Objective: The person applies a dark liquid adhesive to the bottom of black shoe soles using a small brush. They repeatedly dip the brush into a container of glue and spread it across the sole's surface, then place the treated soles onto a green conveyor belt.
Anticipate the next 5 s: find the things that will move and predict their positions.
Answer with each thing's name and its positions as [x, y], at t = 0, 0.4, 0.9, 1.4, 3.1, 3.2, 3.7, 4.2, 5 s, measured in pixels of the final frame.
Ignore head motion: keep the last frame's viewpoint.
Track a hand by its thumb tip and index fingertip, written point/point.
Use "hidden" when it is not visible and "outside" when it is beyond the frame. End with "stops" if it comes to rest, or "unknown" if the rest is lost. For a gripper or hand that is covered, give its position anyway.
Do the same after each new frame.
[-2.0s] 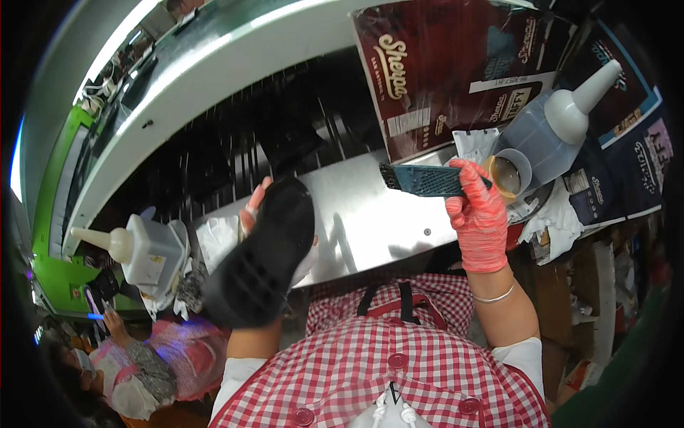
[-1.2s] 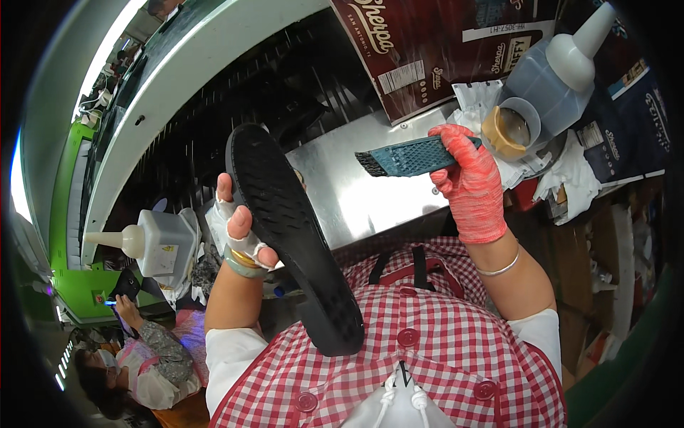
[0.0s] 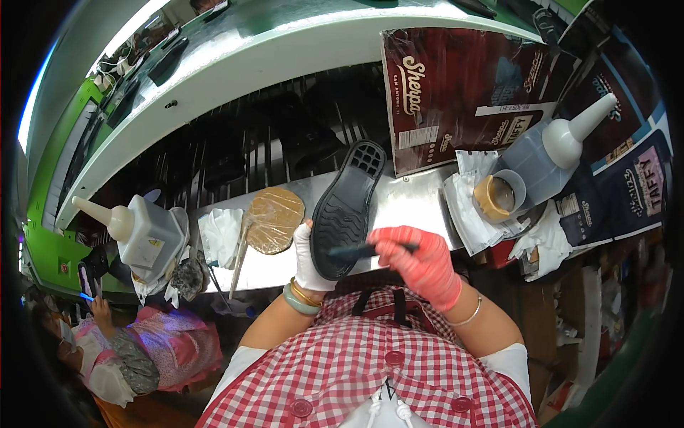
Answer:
teal glue brush: [369, 250] [423, 196] [407, 199] [388, 196] [368, 196] [369, 194] [362, 192] [361, 197] [368, 196]
left hand: [305, 215]/[346, 206] [301, 237]/[340, 209] [310, 131]/[340, 126] [275, 129]/[275, 108] [265, 44]/[257, 30] [263, 44]/[256, 29] [257, 45]/[252, 27] [257, 46]/[250, 28] [265, 48]/[257, 28]
right hand: [380, 246]/[373, 234] [444, 229]/[443, 207] [407, 223]/[412, 205] [386, 227]/[379, 206] [374, 231]/[361, 213] [372, 229]/[360, 212] [366, 227]/[353, 208] [366, 231]/[353, 210] [373, 233]/[360, 216]

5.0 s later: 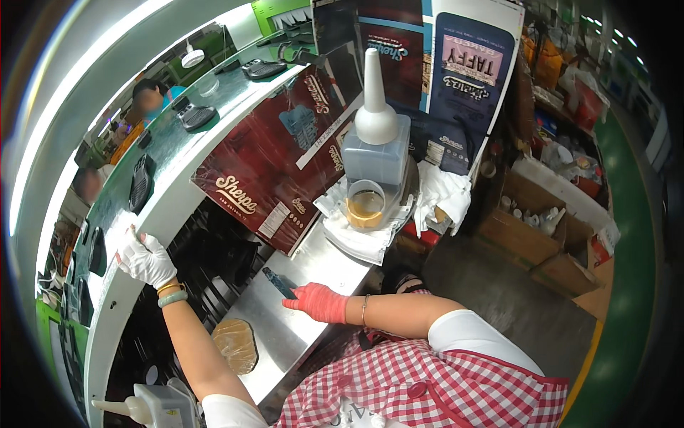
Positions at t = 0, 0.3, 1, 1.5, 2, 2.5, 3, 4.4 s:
teal glue brush: [281, 285] [282, 283] [292, 282] [294, 281] [368, 187] [369, 192] [369, 190] [357, 198]
black shoe sole: [98, 251] [98, 251] [98, 251] [107, 236] [86, 229] [296, 304] [304, 303] [306, 298]
left hand: [141, 235]/[127, 224] [142, 240]/[130, 228] [104, 267]/[87, 257] [103, 245]/[95, 248] [87, 277]/[83, 263] [296, 342]/[275, 322] [283, 328]/[298, 323] [288, 309]/[306, 303]
right hand: [306, 306]/[287, 302] [307, 304]/[290, 300] [309, 303]/[293, 300] [311, 306]/[292, 299] [379, 187]/[375, 178] [372, 187]/[371, 179] [374, 182]/[373, 174] [364, 186]/[362, 178]

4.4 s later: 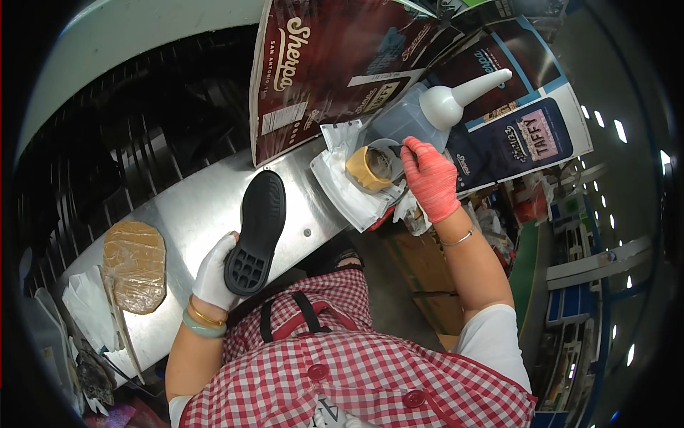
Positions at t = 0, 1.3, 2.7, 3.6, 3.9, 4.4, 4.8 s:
right hand: [406, 151]/[408, 142] [397, 160]/[394, 151] [399, 139]/[400, 134] [396, 140]/[396, 135] [395, 149]/[395, 145] [395, 147]/[397, 145] [399, 150]/[400, 143]

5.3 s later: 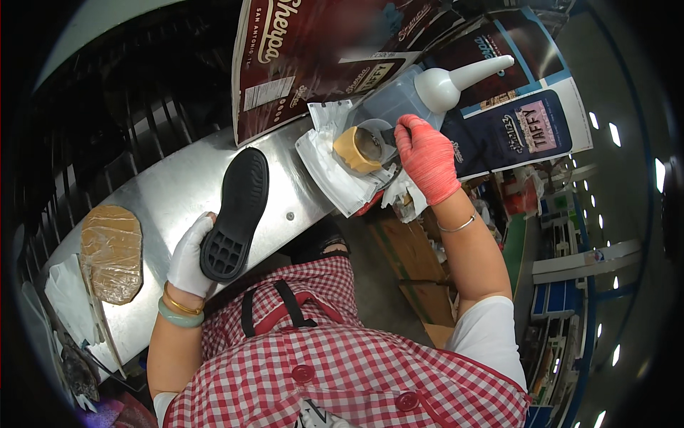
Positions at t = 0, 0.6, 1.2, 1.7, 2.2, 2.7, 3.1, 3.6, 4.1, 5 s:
teal glue brush: [387, 136] [382, 137] [367, 144] [382, 142] [384, 140] [380, 146] [382, 143] [389, 139] [384, 141] [406, 138]
black shoe sole: [236, 215] [238, 214] [240, 217] [238, 221] [248, 220] [246, 231] [230, 233] stops
left hand: [204, 218]/[222, 216] [208, 215]/[235, 208] [207, 223]/[241, 224] [204, 239]/[233, 237] [206, 264]/[236, 239] [214, 271]/[233, 240] [199, 253]/[220, 240] [196, 248]/[223, 238] stops
right hand: [400, 127]/[403, 123] [392, 134]/[393, 127] [371, 151]/[369, 141] [387, 137]/[386, 134] [391, 128]/[388, 127] [392, 131]/[388, 131] [390, 131]/[385, 132] [395, 130]/[390, 130] [391, 134]/[386, 133] [412, 130]/[407, 128]

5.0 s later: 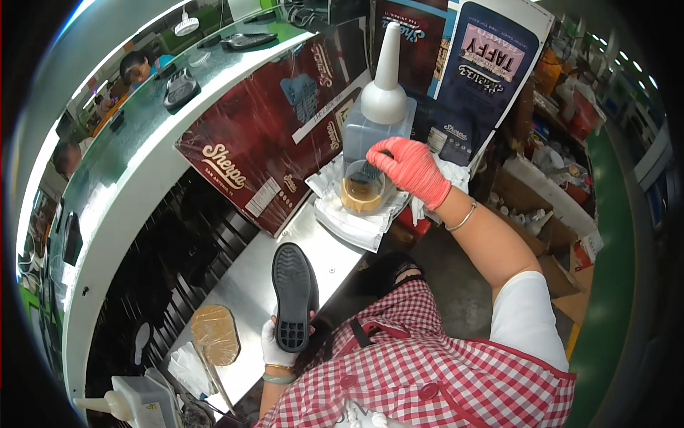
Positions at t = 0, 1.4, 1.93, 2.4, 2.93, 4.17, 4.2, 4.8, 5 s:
teal glue brush: [376, 167] [367, 175] [365, 180] [370, 173] [372, 162] [305, 255] [301, 257] [301, 265] [298, 273]
black shoe sole: [293, 296] [299, 297] [300, 296] [301, 298] [270, 285] [283, 289] [281, 290] [286, 286] [279, 282]
left hand: [269, 315]/[292, 303] [274, 316]/[296, 302] [275, 316]/[296, 301] [274, 317]/[296, 303] [247, 316]/[265, 294] [243, 318]/[281, 289] [243, 319]/[281, 290] [247, 316]/[279, 284] [243, 312]/[274, 280]
right hand: [373, 159]/[375, 157] [365, 168]/[370, 167] [363, 167]/[368, 167] [366, 161]/[371, 160] [373, 149]/[376, 148] [324, 223]/[315, 229] [319, 226]/[311, 231] [311, 237]/[306, 245] [308, 244]/[303, 253]

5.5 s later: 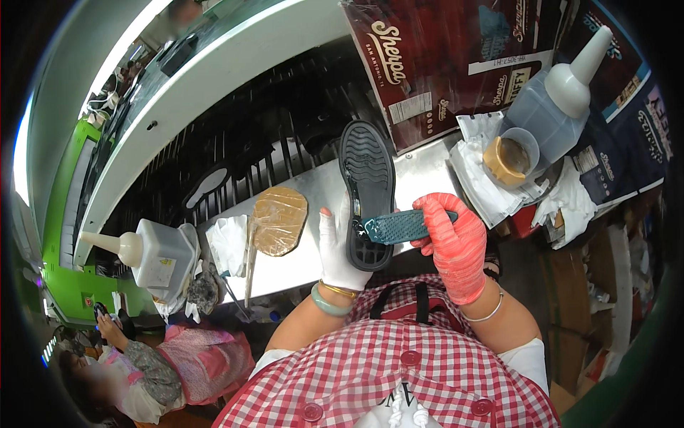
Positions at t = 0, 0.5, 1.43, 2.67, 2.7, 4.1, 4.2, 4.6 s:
teal glue brush: [405, 226] [387, 242] [350, 269] [488, 163] [497, 155] [403, 203] [401, 206] [407, 194]
black shoe sole: [368, 195] [368, 201] [384, 269] [339, 185] [326, 181] [363, 191] [365, 192] [369, 193]
left hand: [316, 209]/[363, 185] [316, 211]/[363, 190] [347, 222]/[392, 240] [317, 219]/[339, 193] [310, 223]/[326, 188] [332, 233]/[371, 202] [336, 234]/[373, 202] [344, 251]/[384, 211]
right hand: [431, 201]/[417, 206] [408, 216]/[397, 221] [343, 240]/[349, 248] [534, 144]/[512, 146] [544, 137]/[525, 136] [440, 190]/[422, 184] [436, 194]/[420, 187] [442, 186]/[426, 177]

